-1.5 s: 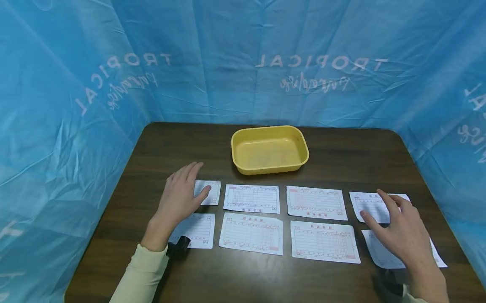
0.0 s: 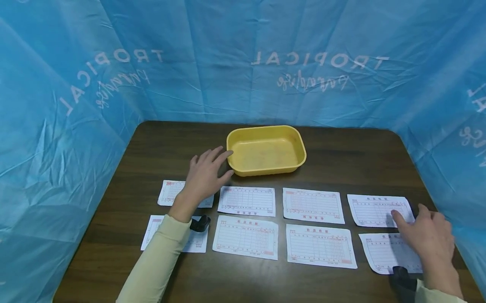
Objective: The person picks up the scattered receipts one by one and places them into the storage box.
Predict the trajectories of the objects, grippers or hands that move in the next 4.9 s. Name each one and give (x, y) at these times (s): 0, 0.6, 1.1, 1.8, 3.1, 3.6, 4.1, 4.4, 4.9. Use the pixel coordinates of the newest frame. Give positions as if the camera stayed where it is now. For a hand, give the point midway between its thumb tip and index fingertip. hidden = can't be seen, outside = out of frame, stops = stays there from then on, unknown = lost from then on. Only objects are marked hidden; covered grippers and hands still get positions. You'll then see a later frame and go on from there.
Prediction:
white receipt with red print: (380, 210) (380, 210) (381, 210) (382, 211) (385, 189) (371, 181) (361, 175) (356, 172) (349, 167)
right hand: (412, 212) (406, 216) (406, 215) (422, 212) (426, 197) (411, 187) (398, 179) (394, 176) (387, 170)

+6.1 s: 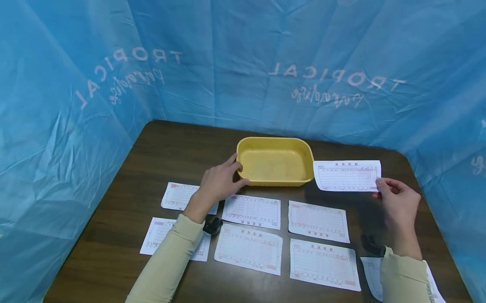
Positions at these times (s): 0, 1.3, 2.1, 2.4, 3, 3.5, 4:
white receipt with red print: (347, 176) (329, 161) (319, 157) (315, 156) (304, 153) (294, 154) (283, 156)
right hand: (382, 179) (363, 164) (353, 157) (348, 157) (336, 154) (325, 153) (314, 153)

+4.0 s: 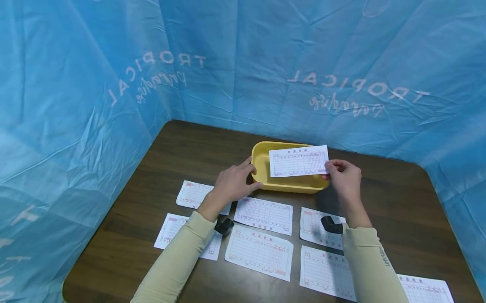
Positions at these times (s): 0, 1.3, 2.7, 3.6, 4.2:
white receipt with red print: (298, 162) (288, 166) (286, 169) stops
right hand: (330, 161) (315, 162) (326, 165) (353, 182) (371, 201)

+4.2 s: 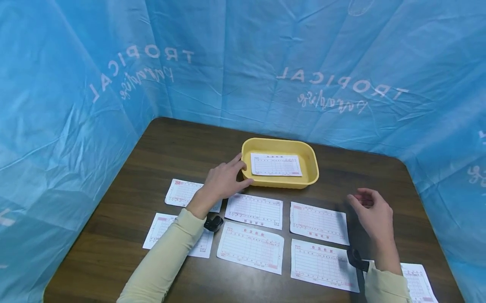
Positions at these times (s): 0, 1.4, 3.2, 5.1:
right hand: (356, 193) (390, 228) (419, 274) unknown

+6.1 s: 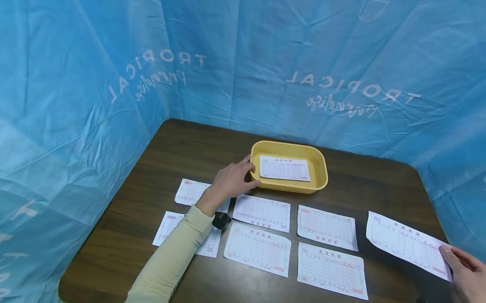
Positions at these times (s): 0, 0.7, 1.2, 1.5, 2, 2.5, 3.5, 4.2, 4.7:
white receipt with red print: hidden (391, 226) (381, 219) (381, 214) (375, 203) (367, 197) (355, 186) (339, 179) (330, 174)

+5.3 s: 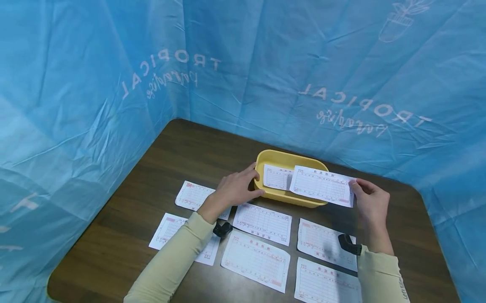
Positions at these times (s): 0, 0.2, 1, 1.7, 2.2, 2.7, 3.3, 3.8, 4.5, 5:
white receipt with red print: (323, 186) (316, 185) (295, 178) (289, 182) stops
right hand: (356, 179) (351, 177) (323, 167) (317, 168) (318, 171) (324, 182) (338, 194) (347, 215) (353, 236) (352, 245)

